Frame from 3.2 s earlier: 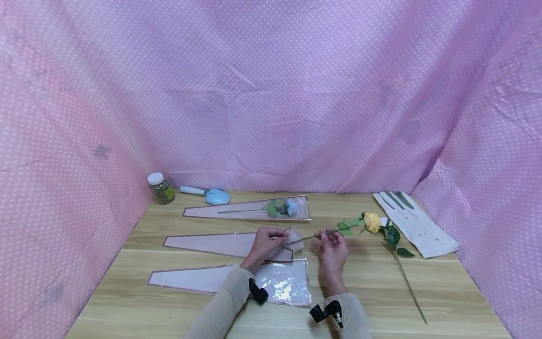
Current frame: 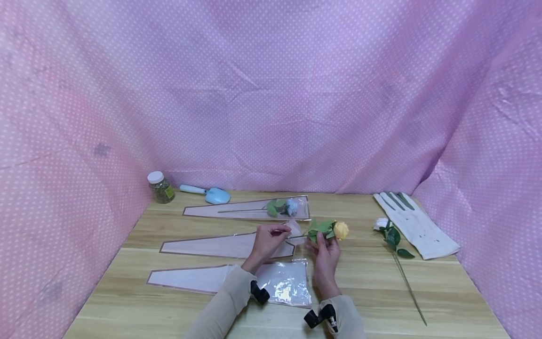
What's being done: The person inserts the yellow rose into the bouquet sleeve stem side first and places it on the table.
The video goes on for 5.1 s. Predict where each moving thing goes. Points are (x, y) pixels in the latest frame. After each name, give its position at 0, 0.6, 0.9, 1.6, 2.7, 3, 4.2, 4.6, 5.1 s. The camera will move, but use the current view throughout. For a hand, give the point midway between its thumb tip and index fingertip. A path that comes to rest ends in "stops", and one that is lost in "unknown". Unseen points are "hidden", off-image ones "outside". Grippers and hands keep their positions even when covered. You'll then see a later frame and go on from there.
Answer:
yellow rose: (316, 234) (306, 232) (305, 232) (305, 233) (300, 236) stops
right hand: (319, 231) (308, 234) (307, 235) (314, 232) (306, 235) (309, 234) (314, 230) (322, 228) (322, 229)

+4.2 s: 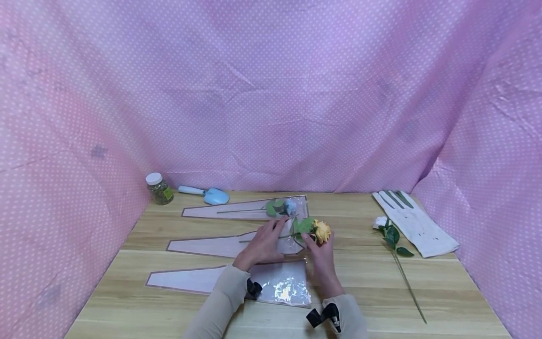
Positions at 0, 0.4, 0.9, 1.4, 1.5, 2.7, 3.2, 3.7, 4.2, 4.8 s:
yellow rose: (299, 233) (298, 233) (297, 234) (298, 235) (298, 235) (297, 236) (295, 238) (292, 237) (290, 241) (289, 242)
left hand: (283, 238) (283, 237) (283, 238) (284, 238) (285, 238) (287, 240) (289, 241) stops

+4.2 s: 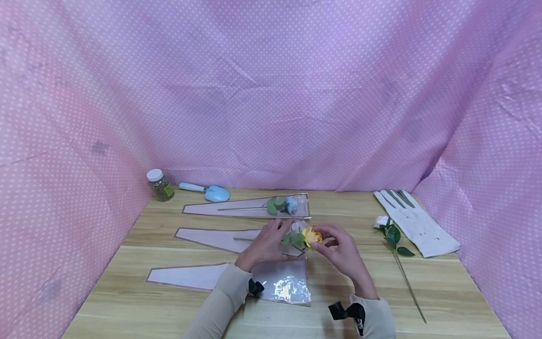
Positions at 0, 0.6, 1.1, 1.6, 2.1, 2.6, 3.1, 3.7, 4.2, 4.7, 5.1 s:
yellow rose: (291, 240) (289, 240) (288, 240) (284, 242) (283, 242) (282, 242) (280, 241) (280, 237) (282, 235) (281, 233) (277, 233)
left hand: (294, 240) (293, 241) (294, 240) (293, 239) (292, 238) (290, 239) (287, 237) (283, 235) (285, 238) (279, 239) (279, 239)
right hand: (311, 239) (309, 237) (304, 240) (302, 239) (291, 248) (288, 246) (294, 242) (304, 239) stops

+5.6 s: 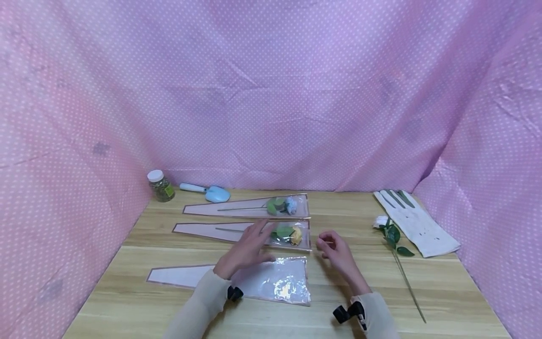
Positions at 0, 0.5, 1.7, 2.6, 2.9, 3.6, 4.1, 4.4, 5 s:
left hand: (274, 243) (280, 271) (281, 284) (289, 288) (291, 284) (287, 274) (287, 277) stops
right hand: (318, 241) (308, 267) (297, 273) (305, 259) (306, 257) (300, 258) (298, 262) (295, 265) (301, 269)

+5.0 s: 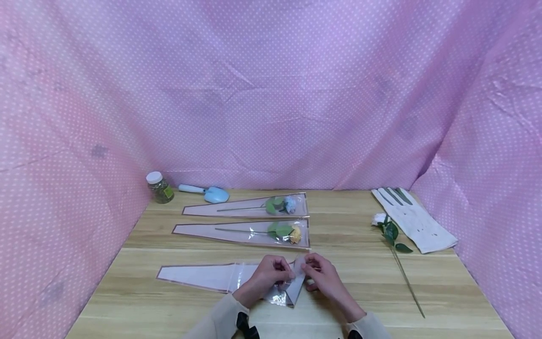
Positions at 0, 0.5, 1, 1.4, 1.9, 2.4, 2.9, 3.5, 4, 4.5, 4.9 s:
right hand: (300, 267) (307, 270) (307, 270) (304, 270) (304, 271) (347, 247) (401, 252) (396, 266) (395, 259) (392, 252) (383, 252)

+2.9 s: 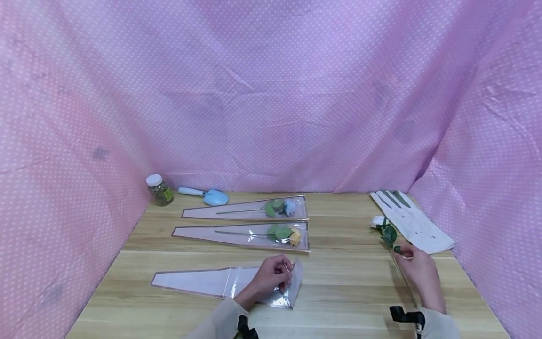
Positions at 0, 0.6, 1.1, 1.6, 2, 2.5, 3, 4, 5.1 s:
white rose: (393, 251) (392, 253) (392, 253) (390, 246) (385, 250) (361, 251) (350, 255) (345, 262) (336, 267)
right hand: (400, 254) (395, 267) (394, 260) (390, 254) (382, 254) (352, 255) (339, 259) (333, 266) (328, 267)

